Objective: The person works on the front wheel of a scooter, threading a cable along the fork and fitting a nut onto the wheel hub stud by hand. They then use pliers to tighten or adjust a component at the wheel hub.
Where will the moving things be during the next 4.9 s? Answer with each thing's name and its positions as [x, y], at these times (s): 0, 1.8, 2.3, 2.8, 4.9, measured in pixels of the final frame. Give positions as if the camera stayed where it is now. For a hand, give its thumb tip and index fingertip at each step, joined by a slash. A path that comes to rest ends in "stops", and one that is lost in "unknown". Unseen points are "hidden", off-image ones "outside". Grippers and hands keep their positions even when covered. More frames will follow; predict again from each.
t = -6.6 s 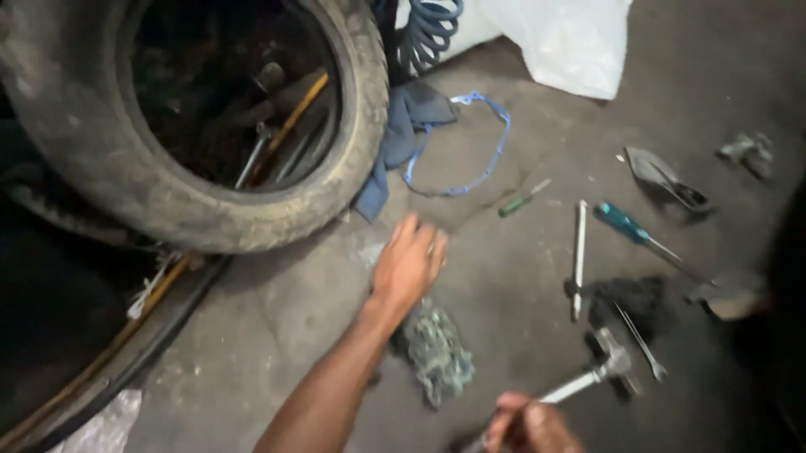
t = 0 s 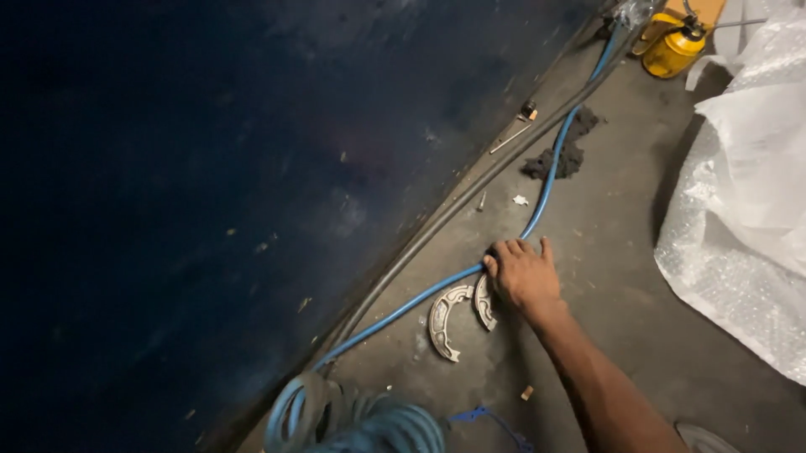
blue air hose: [479, 268] [439, 252] stops
small metal bolt: [481, 201] [485, 319] hidden hidden hidden
curved metal brake shoe: [481, 299] [481, 299] [466, 313] [470, 324] [470, 324]
right hand: [486, 259]/[495, 248] [496, 320]/[499, 295] [452, 318]/[447, 296] [424, 319]/[424, 297] [589, 192]/[594, 181]

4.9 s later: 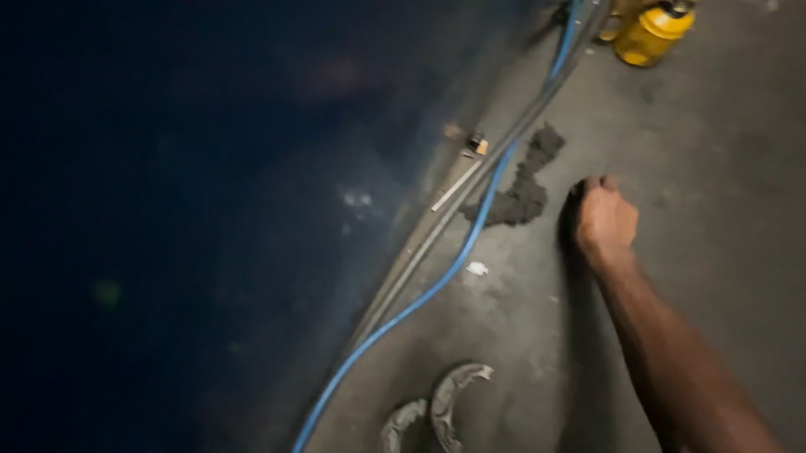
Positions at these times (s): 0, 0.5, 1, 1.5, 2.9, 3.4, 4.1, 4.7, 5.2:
right hand: [582, 204]/[588, 189] outside unknown

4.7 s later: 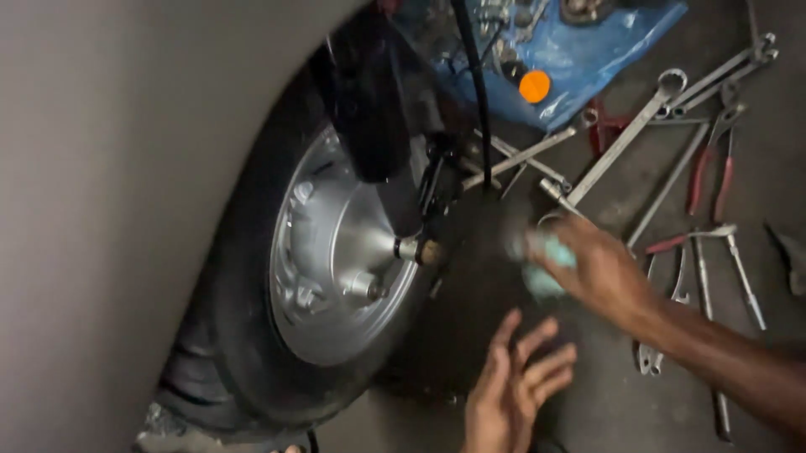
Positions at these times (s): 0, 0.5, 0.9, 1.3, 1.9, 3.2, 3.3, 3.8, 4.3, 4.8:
teal cleaning rag: [544, 260] [450, 240] [482, 370] [491, 424] stops
black brake cable with metal end: [486, 157] [486, 157] [486, 157] [489, 174] [497, 229] [518, 289] [515, 284] [523, 271] stops
left hand: [487, 343]/[516, 315] [486, 363]/[497, 361] [456, 348]/[462, 335] [464, 341]/[448, 318] [487, 351]/[460, 333] [549, 385]/[567, 391] [544, 381]/[563, 387] [552, 377]/[538, 376] [554, 379]/[552, 379] [556, 376]/[557, 381]
right hand: [532, 270]/[519, 239] [470, 230]/[469, 211] [497, 346]/[515, 336] [499, 201]/[510, 199] [523, 206]/[522, 225] [544, 314]/[524, 311] [547, 348]/[529, 347] [538, 334]/[532, 336] [533, 282]/[536, 287] [538, 279]/[537, 289]

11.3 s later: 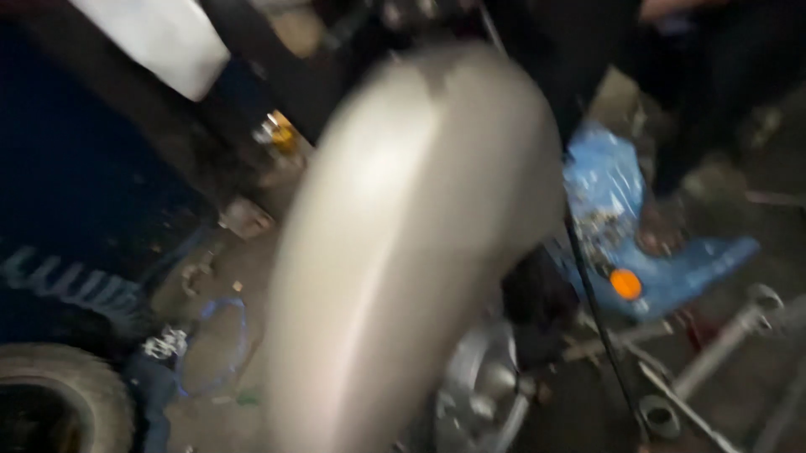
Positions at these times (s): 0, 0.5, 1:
black brake cable with metal end: hidden [560, 339] [544, 321]

